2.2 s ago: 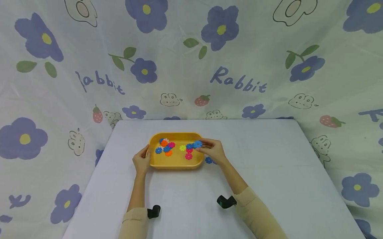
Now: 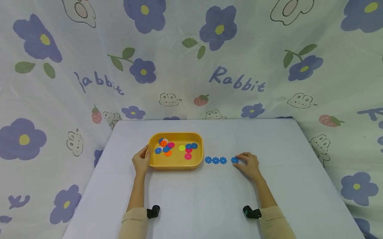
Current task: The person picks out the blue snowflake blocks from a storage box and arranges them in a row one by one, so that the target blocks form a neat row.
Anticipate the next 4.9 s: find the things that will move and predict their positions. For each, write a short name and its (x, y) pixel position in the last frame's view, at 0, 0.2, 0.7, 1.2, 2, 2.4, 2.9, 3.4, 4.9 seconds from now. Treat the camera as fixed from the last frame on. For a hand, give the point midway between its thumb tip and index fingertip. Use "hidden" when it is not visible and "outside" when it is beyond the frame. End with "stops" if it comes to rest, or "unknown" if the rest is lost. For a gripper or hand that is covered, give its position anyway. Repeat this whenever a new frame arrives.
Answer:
blue snowflake block: (166, 149) (166, 149) (166, 149) (166, 149) (166, 149) (166, 149) (166, 149) (166, 149) (157, 159)
right hand: (233, 162) (233, 162) (231, 163) (229, 163) (230, 161) (220, 152) (190, 141) (171, 141) (150, 161)

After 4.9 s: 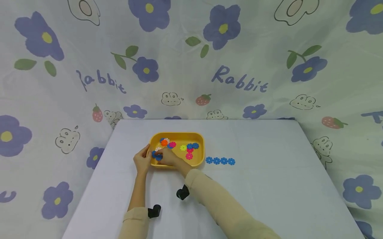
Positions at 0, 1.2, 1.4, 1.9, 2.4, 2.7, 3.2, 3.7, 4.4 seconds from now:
blue snowflake block: (154, 154) (154, 153) (153, 153) (154, 156) (156, 153) (159, 147) (171, 142) (190, 142) (222, 144)
right hand: (151, 160) (147, 158) (146, 157) (148, 159) (151, 153) (154, 148) (166, 143) (187, 144) (220, 146)

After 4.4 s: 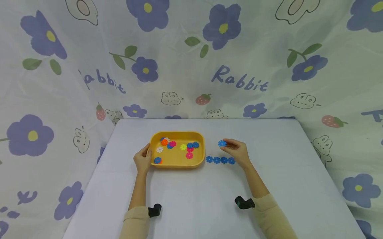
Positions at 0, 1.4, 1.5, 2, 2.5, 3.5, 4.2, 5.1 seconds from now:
blue snowflake block: (222, 143) (246, 159) (246, 159) (243, 159) (241, 160) (239, 161) hidden (239, 161)
right hand: (220, 145) (245, 161) (245, 161) (243, 160) (240, 161) (239, 161) (224, 151) (173, 147)

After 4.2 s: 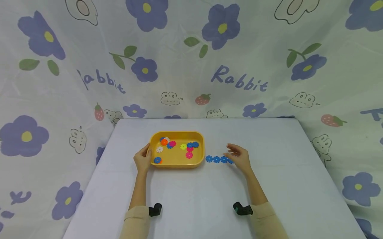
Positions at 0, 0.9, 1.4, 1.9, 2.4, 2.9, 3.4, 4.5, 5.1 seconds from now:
blue snowflake block: (157, 160) (157, 160) (157, 160) (157, 160) (159, 159) (160, 158) (163, 154) (176, 155) (175, 147)
right hand: (224, 151) (173, 147) (161, 154) (154, 159) (153, 165) (153, 164) (155, 158) (169, 157) (168, 149)

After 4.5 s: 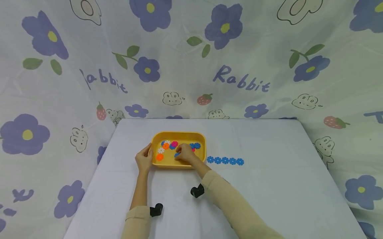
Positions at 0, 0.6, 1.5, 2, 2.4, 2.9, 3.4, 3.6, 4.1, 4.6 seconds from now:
blue snowflake block: (177, 155) (176, 147) (195, 145) (216, 145) (234, 148) (250, 153) (253, 162) (252, 162) (249, 162) (248, 162)
right hand: (170, 157) (169, 149) (190, 146) (212, 147) (230, 149) (247, 154) (249, 163) (250, 163) (249, 162) (246, 162)

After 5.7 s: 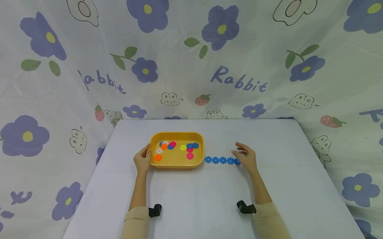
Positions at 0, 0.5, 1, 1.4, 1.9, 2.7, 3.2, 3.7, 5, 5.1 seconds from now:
blue snowflake block: (171, 147) (171, 147) (171, 147) (171, 147) (171, 147) (170, 149) (170, 153) (174, 144) (184, 144) (187, 144)
pink snowflake block: (173, 144) (173, 144) (173, 144) (173, 144) (175, 145) (175, 149) (176, 152) (178, 155) stops
right hand: (232, 149) (201, 138) (176, 137) (171, 143) (170, 149) (166, 149) (166, 155) (167, 144) (178, 146) (180, 146)

